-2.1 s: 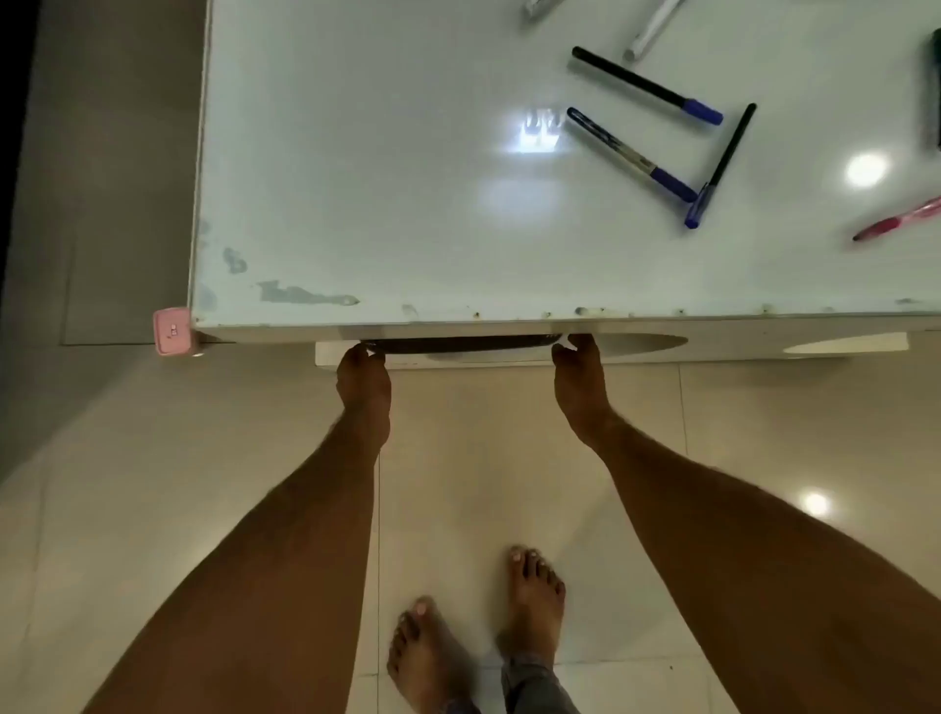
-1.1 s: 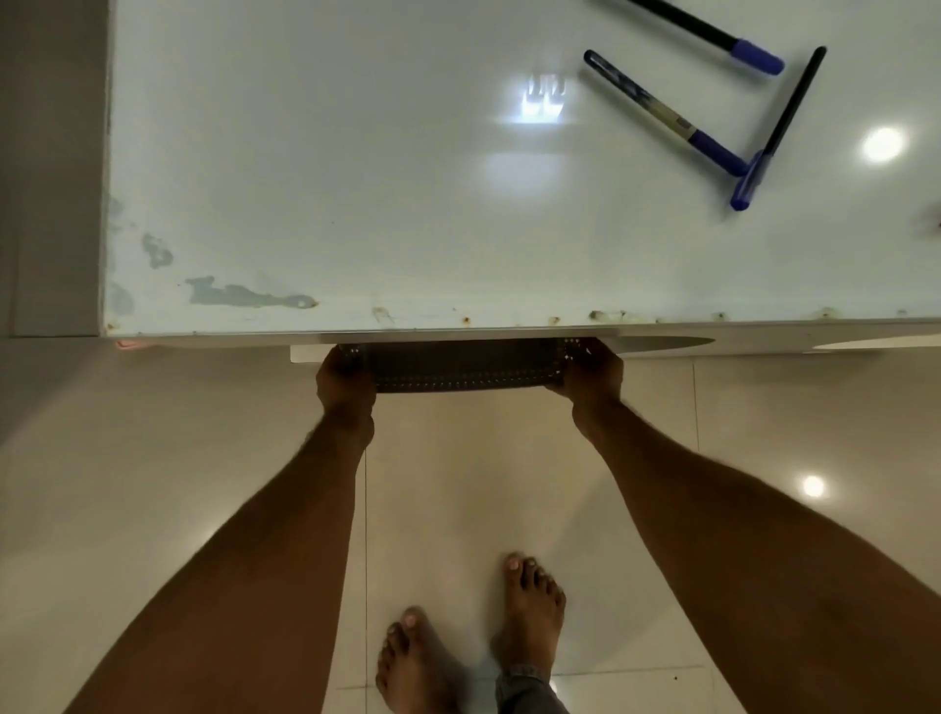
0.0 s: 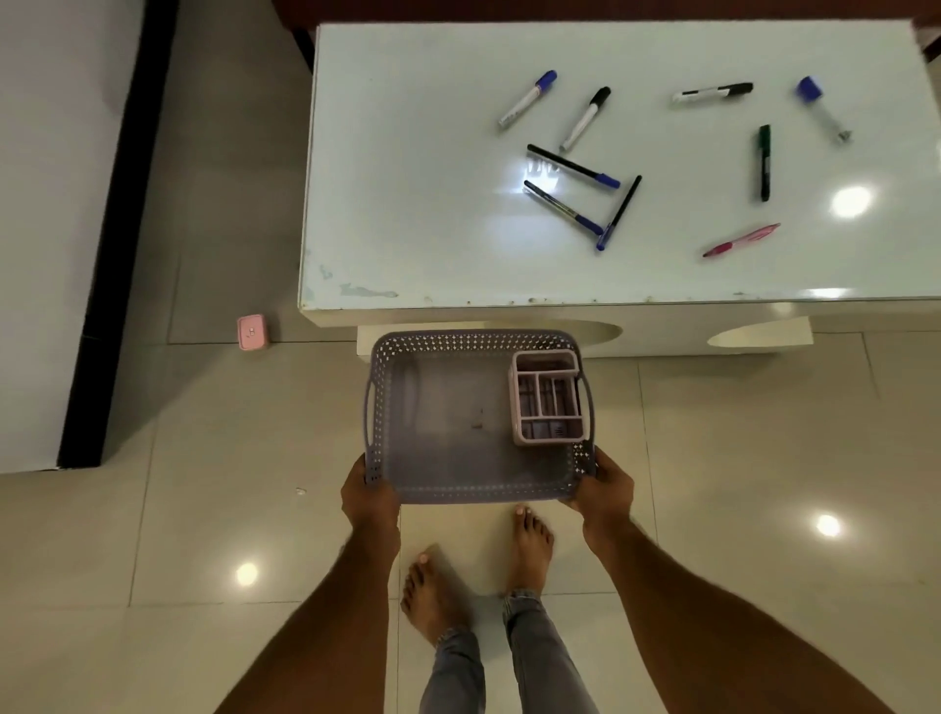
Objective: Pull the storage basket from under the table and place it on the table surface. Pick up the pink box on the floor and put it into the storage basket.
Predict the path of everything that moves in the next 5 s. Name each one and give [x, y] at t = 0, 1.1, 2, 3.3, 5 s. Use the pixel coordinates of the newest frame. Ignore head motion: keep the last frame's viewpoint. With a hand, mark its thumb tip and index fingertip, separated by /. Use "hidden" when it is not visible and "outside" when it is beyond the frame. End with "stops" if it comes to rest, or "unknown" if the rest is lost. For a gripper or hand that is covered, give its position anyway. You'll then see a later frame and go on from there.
grey perforated storage basket: [478, 417] [433, 229] [426, 199] [419, 192] [419, 192]
small pink box: [253, 333] [253, 333] [253, 333] [253, 333] [126, 189]
left hand: [386, 466]/[388, 455] [328, 309]/[335, 296] [324, 260]/[327, 250] [96, 242]/[108, 248] [112, 192]/[128, 202]
right hand: [565, 468]/[565, 456] [534, 282]/[533, 262] [529, 236]/[551, 232] [164, 229]/[181, 198] [161, 212]/[165, 190]

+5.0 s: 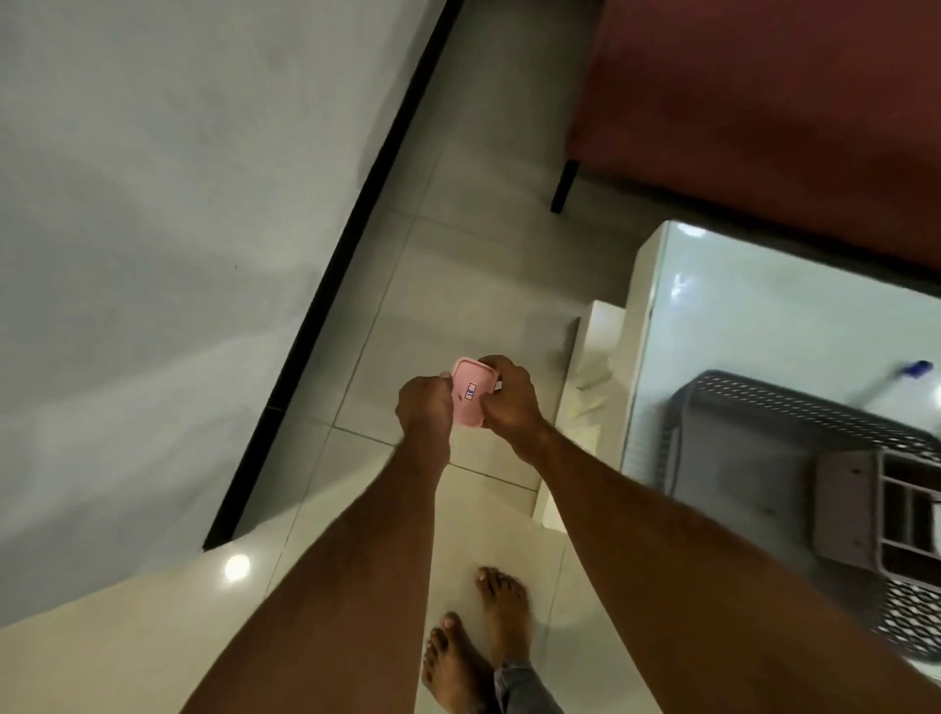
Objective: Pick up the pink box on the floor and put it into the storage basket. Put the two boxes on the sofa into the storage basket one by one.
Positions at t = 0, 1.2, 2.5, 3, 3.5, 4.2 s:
small pink box: [472, 392] [709, 434] [705, 426] stops
left hand: [448, 381]/[456, 390] [720, 449]/[699, 433] [702, 55]/[679, 37] outside outside outside
right hand: [483, 408]/[481, 372] [745, 452]/[728, 416] [787, 79]/[806, 80] outside outside outside

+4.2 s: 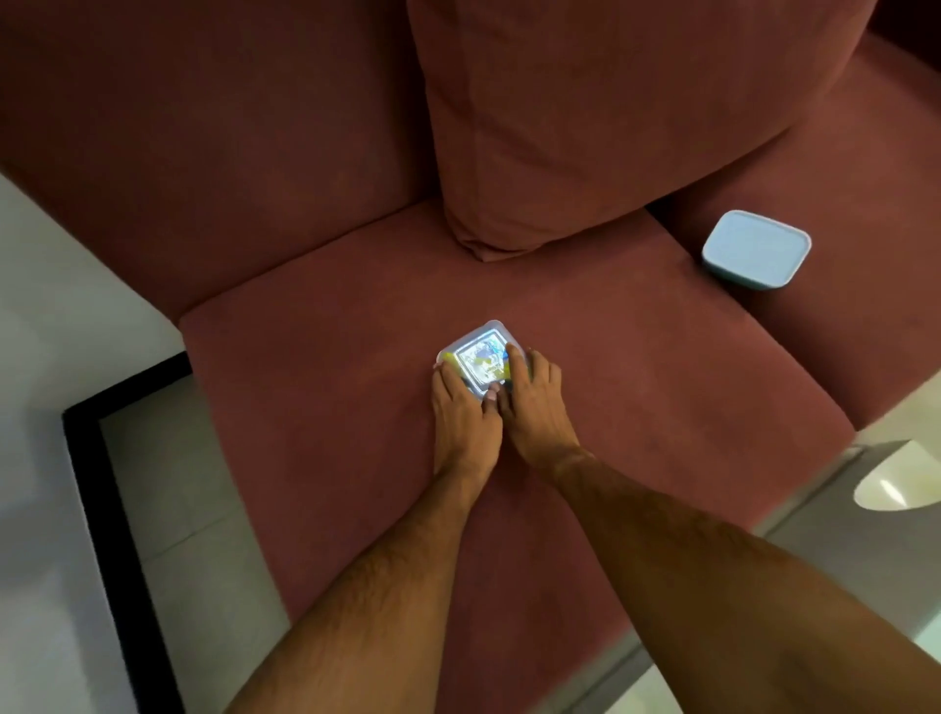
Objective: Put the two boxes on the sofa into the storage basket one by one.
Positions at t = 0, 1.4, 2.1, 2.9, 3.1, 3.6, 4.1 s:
square box with dark blue lid: [481, 358] outside outside outside outside hidden hidden
left hand: [491, 385]/[438, 356] outside outside outside outside outside outside
right hand: [501, 385]/[516, 347] outside outside outside outside outside outside

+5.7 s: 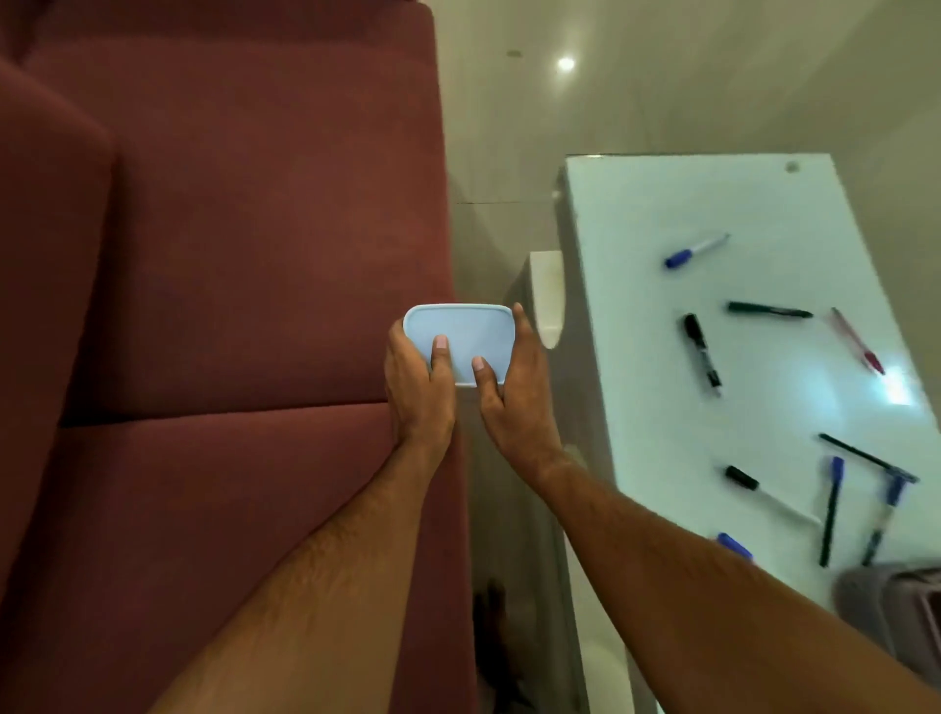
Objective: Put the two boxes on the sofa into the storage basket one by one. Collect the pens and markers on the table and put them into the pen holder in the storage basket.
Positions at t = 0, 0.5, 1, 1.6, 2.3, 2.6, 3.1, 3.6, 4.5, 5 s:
teal box with pale blue lid: [459, 343] [763, 425] outside outside outside outside outside stops
white marker with black cap: [772, 496] [772, 496] [772, 496] [772, 496] [772, 496] [772, 496] [772, 496] [772, 496] [789, 506] [766, 485]
left hand: [436, 336]/[406, 318] [757, 406]/[728, 372] outside outside outside outside outside outside [792, 515]/[796, 495] [783, 495]/[778, 496]
right hand: [478, 354]/[518, 305] [794, 450]/[857, 424] outside outside outside outside outside outside [753, 557]/[772, 533] [722, 544]/[738, 525]

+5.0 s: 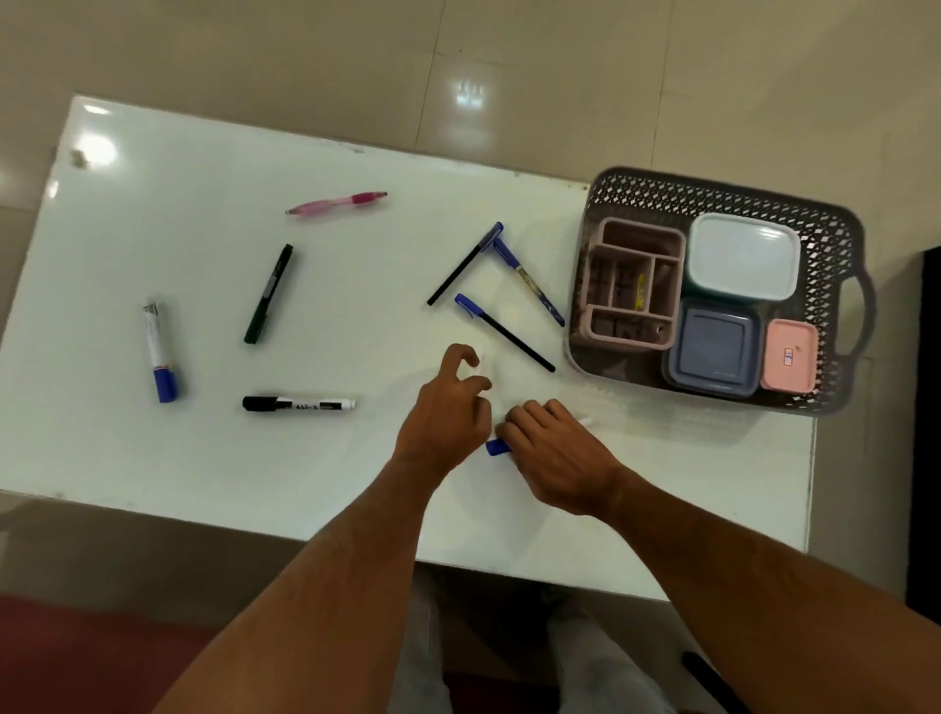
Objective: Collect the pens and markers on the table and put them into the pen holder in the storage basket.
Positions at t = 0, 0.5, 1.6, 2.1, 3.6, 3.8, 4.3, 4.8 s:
white marker with blue cap: [537, 434] [469, 377] [695, 308] [666, 319] [677, 330] stops
white marker with black cap: [468, 395] [400, 368] [627, 235] [651, 297] [637, 318] stops
black pen with blue cap: [504, 331] [504, 331] [504, 331] [504, 331] [486, 318] [496, 309] [503, 309] [526, 262]
blue pen with patterned barrel: [528, 281] [528, 281] [528, 281] [528, 281] [501, 277] [495, 291] [506, 294] [534, 244]
black pen with blue cap: [465, 264] [465, 264] [465, 264] [465, 264] [465, 264] [465, 264] [490, 242] [504, 197]
pink pen: [337, 203] [337, 203] [337, 203] [337, 203] [355, 206] [365, 209] [488, 232] [498, 195]
left hand: [478, 395]/[481, 390] [375, 357]/[400, 326] [648, 210]/[658, 262] [662, 271]/[670, 287] [329, 222]/[337, 202] [333, 224]/[338, 208] [496, 256]/[475, 232] [493, 227]/[499, 208]
right hand: [513, 464]/[499, 441] [450, 376]/[464, 385] [748, 252]/[720, 273] [680, 280]/[674, 288] [474, 320]/[508, 283] [494, 314]/[510, 296] [496, 330]/[518, 298] [522, 271]/[529, 252]

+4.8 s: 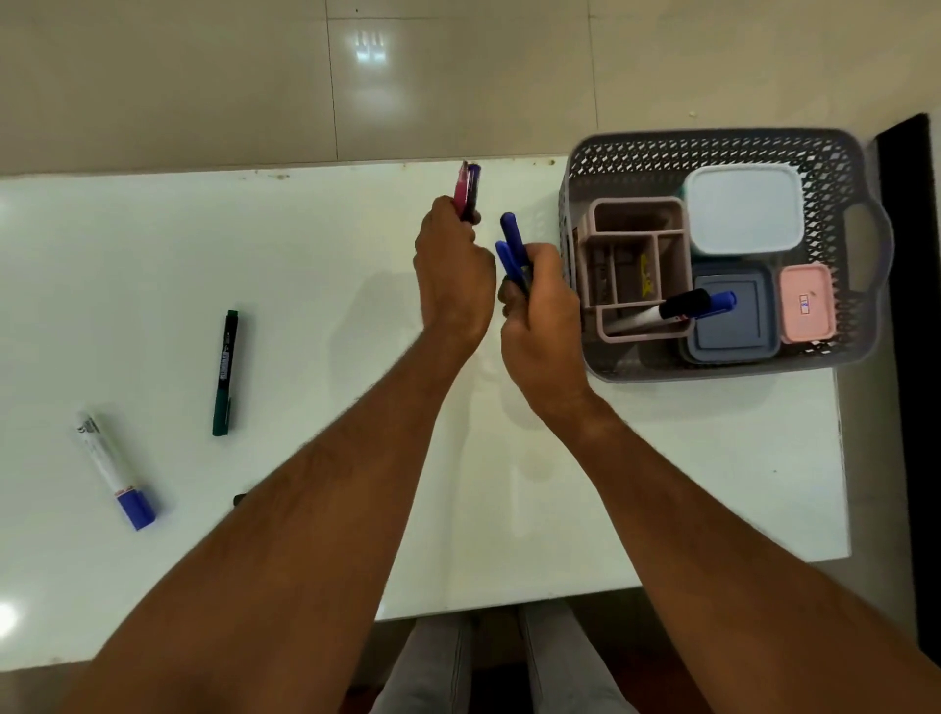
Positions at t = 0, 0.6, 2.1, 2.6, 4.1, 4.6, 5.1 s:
black pen with blue cap: [515, 272] [774, 150] hidden hidden hidden hidden hidden
blue pen with patterned barrel: [518, 247] [826, 98] hidden hidden hidden hidden hidden
black pen with blue cap: [470, 199] [615, 91] hidden hidden hidden hidden hidden
pink pen: [460, 194] [614, 54] hidden hidden [584, 197] stops
dark green marker: [225, 372] [225, 372] [225, 372] [225, 372] [225, 372] [235, 369] [314, 340]
white marker with blue cap: [115, 470] [115, 470] [115, 470] [115, 470] [115, 470] [119, 442] [271, 465]
black-capped marker with printed label: [240, 499] [240, 499] [240, 499] [240, 499] [240, 499] [240, 499] [273, 494]
left hand: [464, 236]/[465, 212] [619, 87]/[650, 104] [646, 172]/[665, 183] [639, 166]/[650, 171] [105, 420]/[71, 397] [109, 440]/[104, 431] [350, 475]/[321, 442]
right hand: [512, 285]/[515, 259] [759, 69]/[749, 127] [666, 155]/[691, 173] [691, 127]/[678, 158] [202, 361]/[243, 322] [231, 366]/[235, 305] [313, 358]/[302, 353]

